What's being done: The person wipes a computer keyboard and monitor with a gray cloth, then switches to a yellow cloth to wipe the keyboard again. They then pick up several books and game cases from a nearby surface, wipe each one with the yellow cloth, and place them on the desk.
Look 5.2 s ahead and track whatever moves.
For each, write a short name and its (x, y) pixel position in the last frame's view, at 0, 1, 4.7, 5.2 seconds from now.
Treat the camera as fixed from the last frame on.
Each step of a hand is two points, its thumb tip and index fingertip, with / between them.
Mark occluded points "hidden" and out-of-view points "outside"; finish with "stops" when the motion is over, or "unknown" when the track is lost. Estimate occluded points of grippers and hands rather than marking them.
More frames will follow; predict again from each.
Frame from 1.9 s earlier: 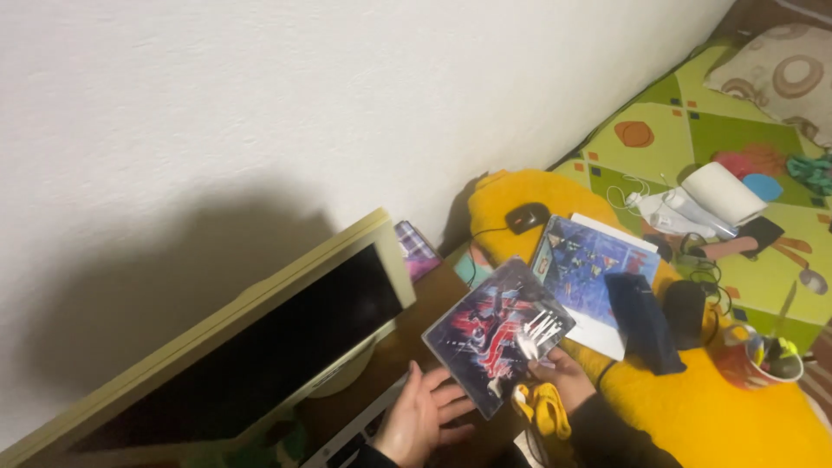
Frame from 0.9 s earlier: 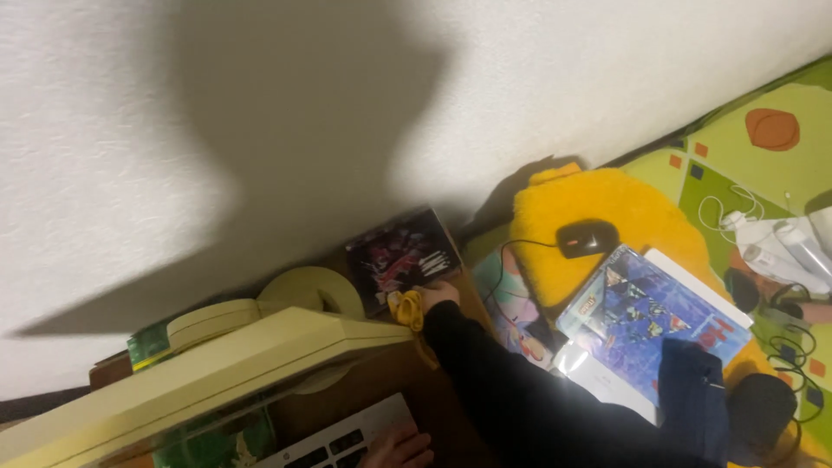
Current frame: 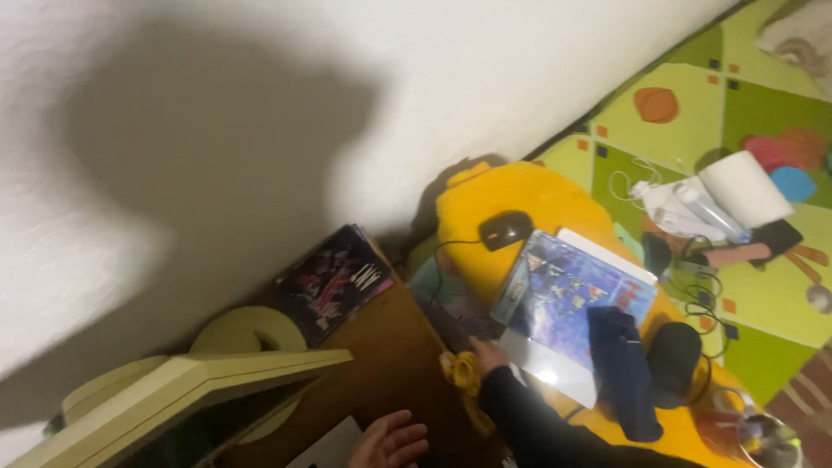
yellow cloth: (463, 378) hidden outside outside
blue Headway textbook: (569, 296) (569, 296) hidden outside
long navy fabric pouch: (623, 371) (616, 350) hidden hidden
left hand: (382, 412)/(406, 416) (472, 392)/(492, 400) unknown
right hand: (465, 355)/(468, 336) (645, 384)/(645, 392) outside outside

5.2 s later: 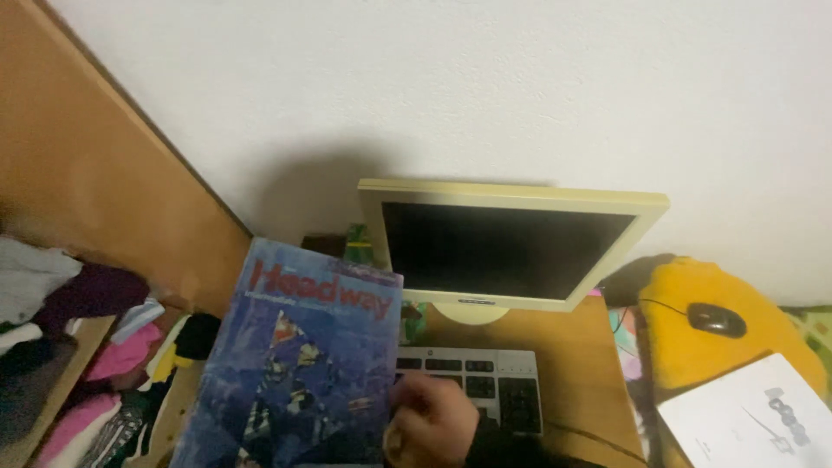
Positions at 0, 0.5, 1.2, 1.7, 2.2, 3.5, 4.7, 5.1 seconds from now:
yellow cloth: (394, 445) (343, 399) (396, 381) (388, 368) (380, 364) (508, 423) (685, 449) (713, 466)
blue Headway textbook: (299, 364) (300, 360) (396, 305) (398, 291) (399, 286) (357, 311) stops
white Access book: (754, 423) (754, 423) (754, 423) (754, 423) (754, 423) (754, 423) (762, 425) (785, 427)
right hand: (407, 415)/(396, 413) (337, 380)/(317, 373) (398, 343)/(405, 347) (392, 330)/(412, 323) (385, 326)/(403, 323) (532, 380)/(521, 365) (720, 440)/(699, 425) (760, 453)/(743, 463)

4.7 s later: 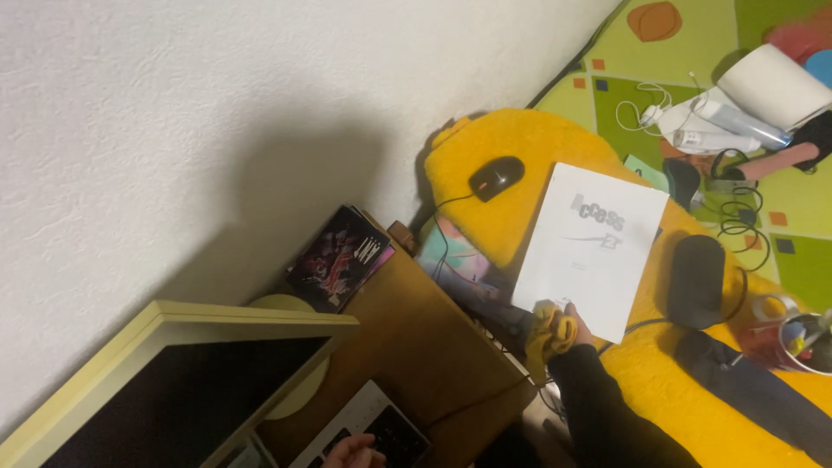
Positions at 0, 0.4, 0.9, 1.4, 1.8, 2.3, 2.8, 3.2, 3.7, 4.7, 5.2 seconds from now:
yellow cloth: (551, 335) (568, 356) (702, 448) outside outside outside outside outside outside outside outside
white Access book: (590, 250) (598, 254) (568, 272) outside outside outside outside outside outside outside outside
left hand: (367, 443)/(375, 437) (391, 409)/(401, 405) (387, 384)/(412, 375) outside/(283, 461) outside outside outside outside outside outside outside
right hand: (570, 300)/(548, 302) (590, 313)/(589, 323) (662, 360)/(654, 381) (468, 422)/(450, 406) outside outside outside outside outside outside outside

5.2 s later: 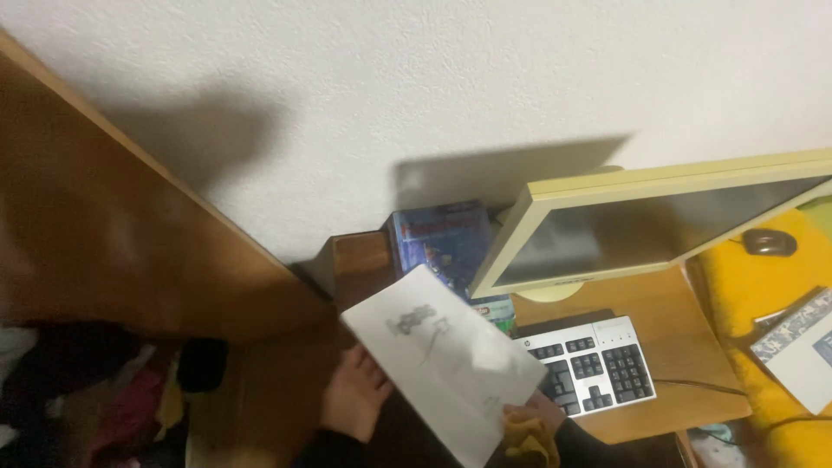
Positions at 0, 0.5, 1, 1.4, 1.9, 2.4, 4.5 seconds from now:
yellow cloth: (528, 436) (516, 420) (520, 355) (513, 356) (541, 361) outside (739, 389)
white Access book: (445, 361) (467, 325) (461, 278) (455, 275) (448, 275) (438, 312) (438, 312)
pale Naš Jezik book: (801, 348) (801, 348) (801, 348) (801, 348) (801, 348) (801, 348) (753, 343)
left hand: (349, 351)/(373, 336) (449, 391)/(444, 366) (427, 338)/(423, 324) (425, 334)/(421, 320) (420, 347)/(416, 335) (458, 381)/(461, 378) (721, 331)/(706, 337)
right hand: (519, 436)/(509, 424) (519, 371)/(504, 388) (524, 329)/(531, 327) (516, 320)/(518, 317) (548, 338)/(557, 332) (690, 448)/(688, 449) (734, 392)/(734, 372)

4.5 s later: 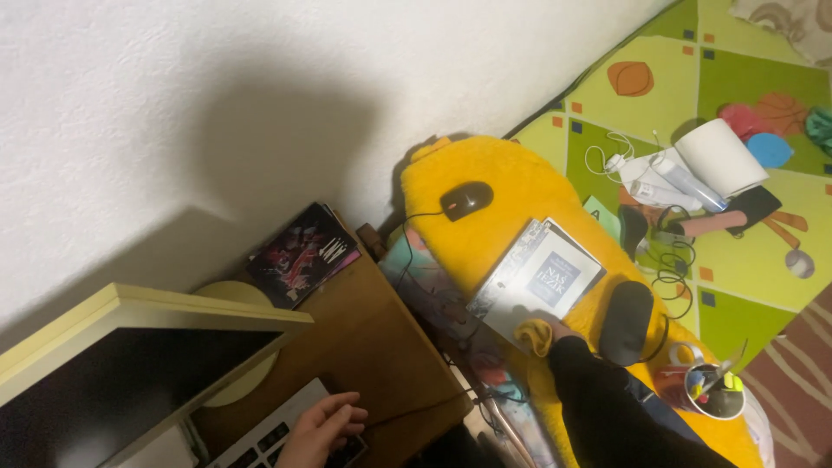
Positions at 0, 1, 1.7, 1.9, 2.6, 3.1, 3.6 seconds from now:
yellow cloth: (534, 338) (562, 352) outside outside outside outside outside
pale Naš Jezik book: (537, 281) (568, 289) outside outside outside outside (26, 463)
left hand: (345, 400)/(357, 396) (320, 426)/(337, 418) outside outside outside outside outside
right hand: (527, 345)/(530, 318) (573, 329)/(586, 321) outside outside outside outside outside

